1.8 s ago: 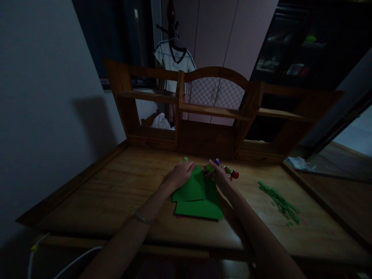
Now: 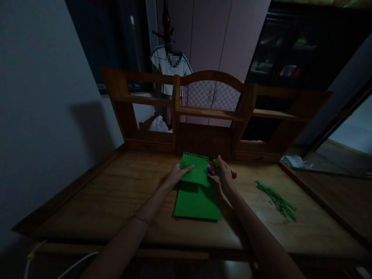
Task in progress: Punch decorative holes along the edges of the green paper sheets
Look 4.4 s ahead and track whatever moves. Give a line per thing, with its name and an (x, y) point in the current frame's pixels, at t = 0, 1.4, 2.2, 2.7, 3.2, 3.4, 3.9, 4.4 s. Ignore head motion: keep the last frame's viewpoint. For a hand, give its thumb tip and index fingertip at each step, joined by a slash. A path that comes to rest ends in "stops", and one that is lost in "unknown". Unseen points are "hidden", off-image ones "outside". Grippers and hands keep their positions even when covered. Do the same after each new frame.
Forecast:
lime green craft punch: (216, 164) hidden (209, 167) (208, 166) (209, 167) stops
right hand: (220, 159)/(214, 164) (212, 162)/(211, 170) (205, 167)/(206, 169) (205, 165)/(206, 168) (206, 165)/(207, 168) stops

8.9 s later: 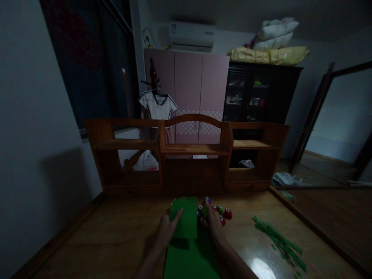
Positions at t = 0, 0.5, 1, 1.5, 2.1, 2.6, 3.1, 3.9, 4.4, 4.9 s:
right hand: (201, 216)/(203, 204) (206, 207)/(201, 208) (200, 212)/(202, 210) (199, 216)/(201, 210) (199, 215)/(203, 207) (200, 217)/(206, 203) (200, 218)/(205, 207) (199, 217)/(203, 213) (199, 217)/(203, 211) (199, 216)/(204, 209)

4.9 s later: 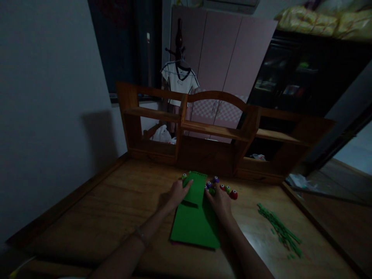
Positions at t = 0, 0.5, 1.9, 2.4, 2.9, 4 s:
lime green craft punch: (212, 191) (213, 191) (208, 184) hidden hidden (214, 193)
left hand: (192, 181)/(192, 183) (193, 181)/(191, 184) (192, 181)/(190, 186) (190, 178)/(185, 189) (190, 177)/(186, 188) unknown
right hand: (208, 190)/(213, 186) (210, 189)/(215, 181) (209, 187)/(207, 189) (210, 187)/(208, 188) (211, 185)/(210, 187) (239, 199)/(237, 193)

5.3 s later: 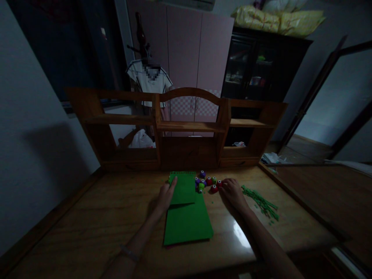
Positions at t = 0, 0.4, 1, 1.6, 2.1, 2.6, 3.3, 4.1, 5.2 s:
red craft punch: (220, 184) (220, 185) (225, 182) (202, 172) (201, 178) (202, 178) (200, 179) (198, 182) (197, 188)
right hand: (222, 187)/(221, 185) (222, 187)/(221, 184) (225, 184)/(225, 181) (203, 175)/(202, 169) (201, 181)/(202, 178) (201, 183)/(201, 179) (199, 183)/(201, 179) (198, 185)/(200, 180) (196, 192)/(196, 183)

